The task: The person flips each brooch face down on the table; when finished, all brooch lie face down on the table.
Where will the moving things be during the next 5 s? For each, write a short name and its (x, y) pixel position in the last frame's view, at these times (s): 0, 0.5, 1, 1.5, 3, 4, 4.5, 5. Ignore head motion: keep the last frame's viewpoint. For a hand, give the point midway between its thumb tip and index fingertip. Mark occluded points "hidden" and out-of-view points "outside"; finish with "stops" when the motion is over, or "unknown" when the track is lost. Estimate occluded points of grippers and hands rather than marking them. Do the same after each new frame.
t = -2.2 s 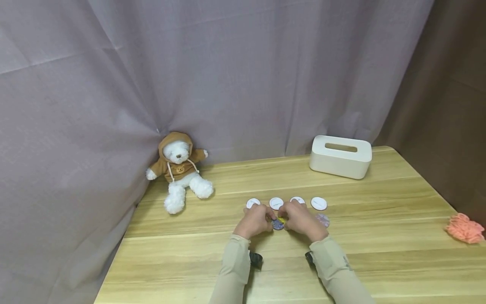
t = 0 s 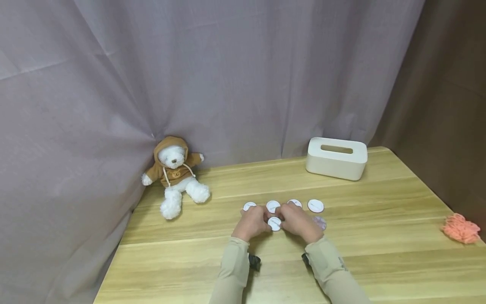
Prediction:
left hand: (279, 224) (280, 226) (280, 218) (284, 214) (299, 226) (295, 215) (296, 217) (298, 221)
right hand: (288, 223) (290, 224) (287, 214) (294, 210) (308, 226) (305, 218) (309, 219) (307, 222)

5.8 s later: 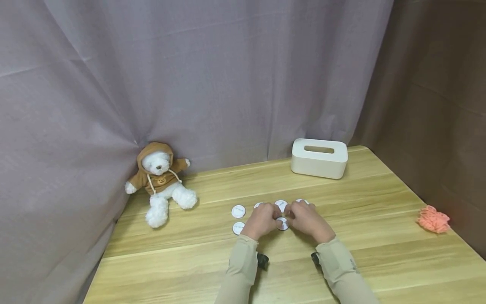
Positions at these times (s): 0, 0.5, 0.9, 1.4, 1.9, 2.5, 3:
left hand: (288, 220) (294, 211) (300, 212) (310, 220) (307, 224) (306, 219) (303, 222)
right hand: (294, 218) (298, 210) (305, 212) (316, 221) (315, 224) (313, 219) (315, 219)

